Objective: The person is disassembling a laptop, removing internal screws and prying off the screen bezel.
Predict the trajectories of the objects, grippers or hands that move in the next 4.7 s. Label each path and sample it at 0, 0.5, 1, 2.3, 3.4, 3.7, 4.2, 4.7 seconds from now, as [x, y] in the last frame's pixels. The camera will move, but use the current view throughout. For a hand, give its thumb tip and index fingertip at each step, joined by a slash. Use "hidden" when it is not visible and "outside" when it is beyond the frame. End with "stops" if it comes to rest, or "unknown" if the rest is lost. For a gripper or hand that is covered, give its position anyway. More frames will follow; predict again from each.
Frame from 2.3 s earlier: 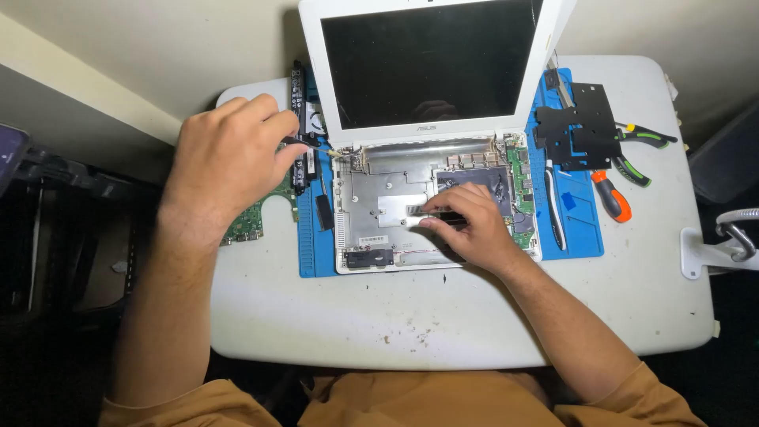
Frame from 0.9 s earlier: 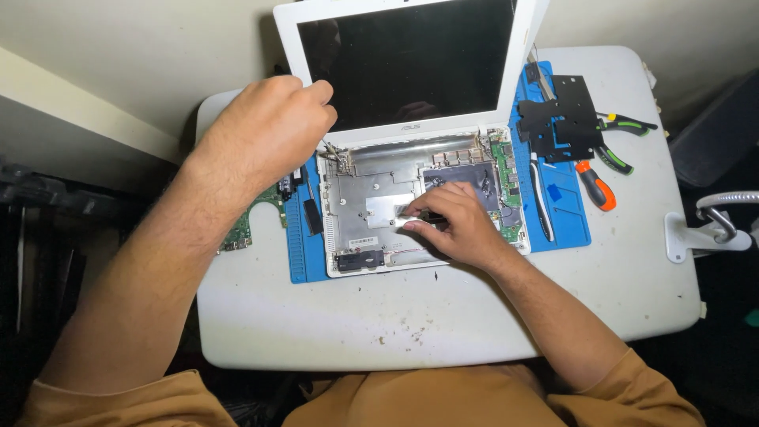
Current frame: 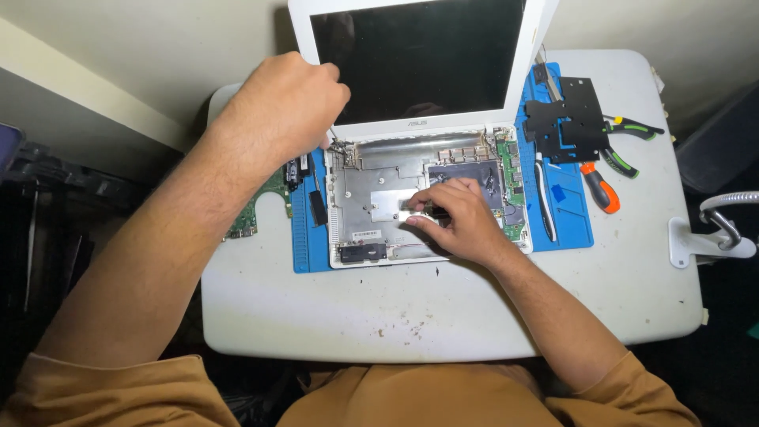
precision screwdriver with dark handle: [332, 134] hidden hidden hidden [357, 171] [376, 183] [380, 123] [487, 117]
left hand: [323, 140]/[318, 109] [313, 106]/[328, 112] [301, 99]/[304, 123] [311, 116]/[323, 102] [352, 160]/[333, 158] [368, 173]/[354, 169] [375, 127]/[366, 111] [471, 92]/[472, 103]
right hand: [408, 223]/[409, 208] [407, 224]/[411, 209] [406, 224]/[410, 210] [407, 223]/[411, 207] [421, 196]/[420, 193] [420, 199]/[418, 194] [416, 209]/[421, 199] [409, 222]/[413, 208]

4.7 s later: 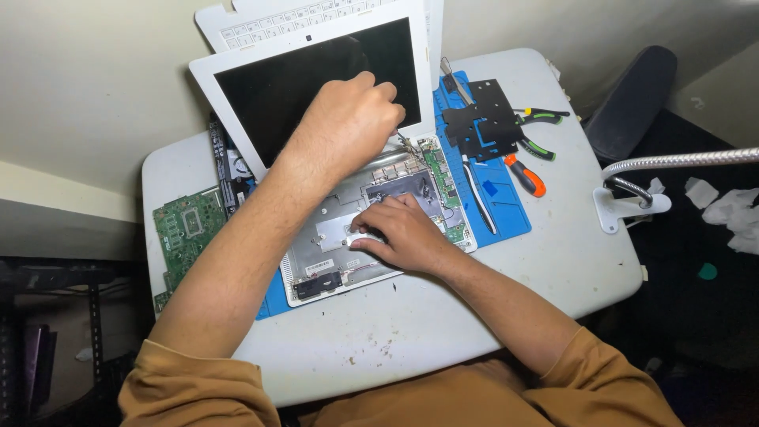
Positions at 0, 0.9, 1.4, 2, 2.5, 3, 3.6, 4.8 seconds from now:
left hand: [379, 116]/[383, 125] [388, 114]/[391, 118] [405, 112]/[409, 120] [410, 115]/[414, 121] [407, 114]/[410, 118] [421, 108]/[421, 112] [437, 97]/[426, 110] [430, 116]/[408, 123]

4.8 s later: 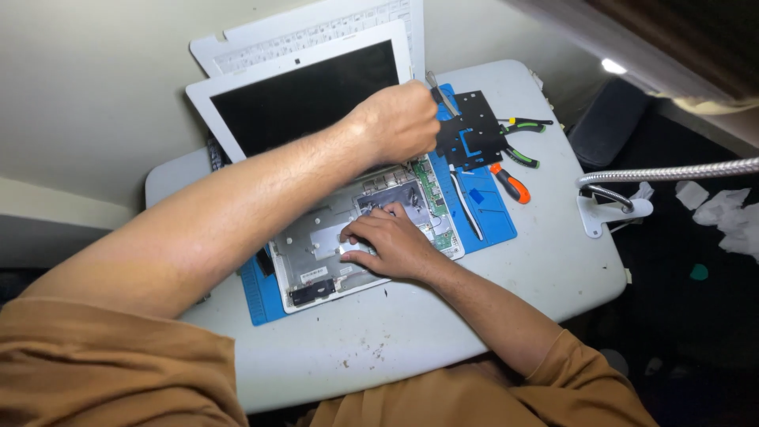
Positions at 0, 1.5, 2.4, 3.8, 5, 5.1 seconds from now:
precision screwdriver with dark handle: hidden hidden hidden hidden [319, 151] [304, 175]
left hand: [412, 128]/[391, 135] [413, 99]/[416, 103] [403, 104]/[406, 115] [410, 105]/[415, 105] [311, 144]/[303, 157] [296, 168]/[293, 179]
right hand: [343, 260]/[347, 239] [339, 255]/[343, 240] [338, 255]/[343, 239] [338, 255]/[342, 239] [361, 212]/[361, 214] [374, 201]/[370, 202]

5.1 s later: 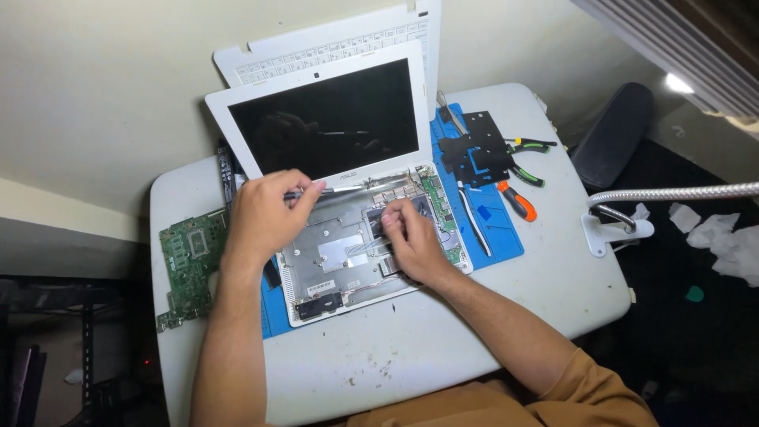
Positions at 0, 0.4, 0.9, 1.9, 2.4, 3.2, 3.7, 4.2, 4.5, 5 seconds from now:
precision screwdriver with dark handle: [324, 191] [314, 226] [310, 229] [325, 232] [324, 223] [398, 149] [404, 154] hidden hidden hidden
left hand: [317, 184]/[312, 195] [309, 220]/[307, 234] [303, 222]/[303, 234] [324, 224]/[319, 233] [320, 216]/[311, 222] [398, 142]/[388, 146] [397, 141]/[398, 146] [443, 166]/[422, 173] [430, 151]/[420, 153] [422, 137]/[424, 145]
right hand: [388, 218]/[383, 219] [411, 203]/[394, 212] [395, 204]/[391, 203] [368, 224]/[362, 221] [371, 230]/[370, 211] [360, 248]/[365, 240] [358, 252]/[364, 242] [359, 250]/[368, 246] [359, 251]/[370, 247] [356, 256]/[361, 248]

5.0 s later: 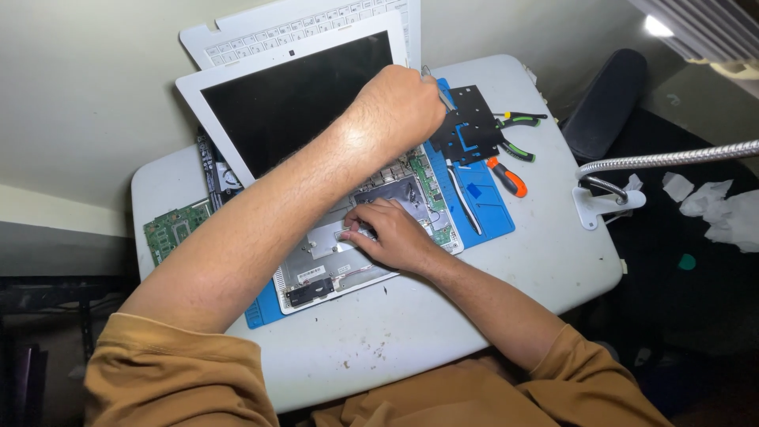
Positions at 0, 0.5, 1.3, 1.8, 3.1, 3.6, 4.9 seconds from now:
left hand: [404, 112]/[408, 120] [421, 113]/[413, 125] [401, 113]/[406, 121] [403, 114]/[408, 122] [411, 106]/[410, 119] [407, 111]/[409, 116] [282, 188]/[273, 211]
right hand: [342, 237]/[347, 229] [341, 239]/[348, 229] [341, 238]/[347, 229] [341, 239]/[346, 229] [341, 239]/[346, 228] [341, 239]/[347, 229] [389, 179]/[380, 178]

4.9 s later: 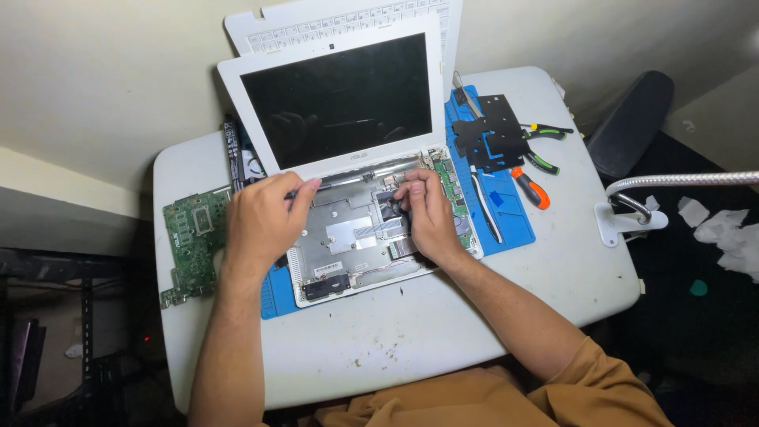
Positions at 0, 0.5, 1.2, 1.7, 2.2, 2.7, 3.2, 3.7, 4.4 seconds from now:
precision screwdriver with dark handle: [320, 186] [319, 225] [301, 237] [261, 286] [265, 273] [268, 274] [265, 275] [260, 272] [267, 273]
left hand: [316, 182]/[303, 205] [317, 224]/[304, 242] [288, 246]/[287, 256] [258, 309]/[258, 305] [267, 296]/[262, 293] [271, 287]/[262, 286] [265, 288]/[260, 284] [260, 283]/[257, 279] [395, 279]/[389, 264]
right hand: [419, 182]/[409, 180] [406, 190]/[404, 195] [386, 201]/[397, 183] [380, 208]/[385, 202] [459, 183]/[460, 172] [478, 227]/[478, 217] [446, 236]/[448, 226] [372, 290]/[366, 272] [463, 230]/[461, 221]

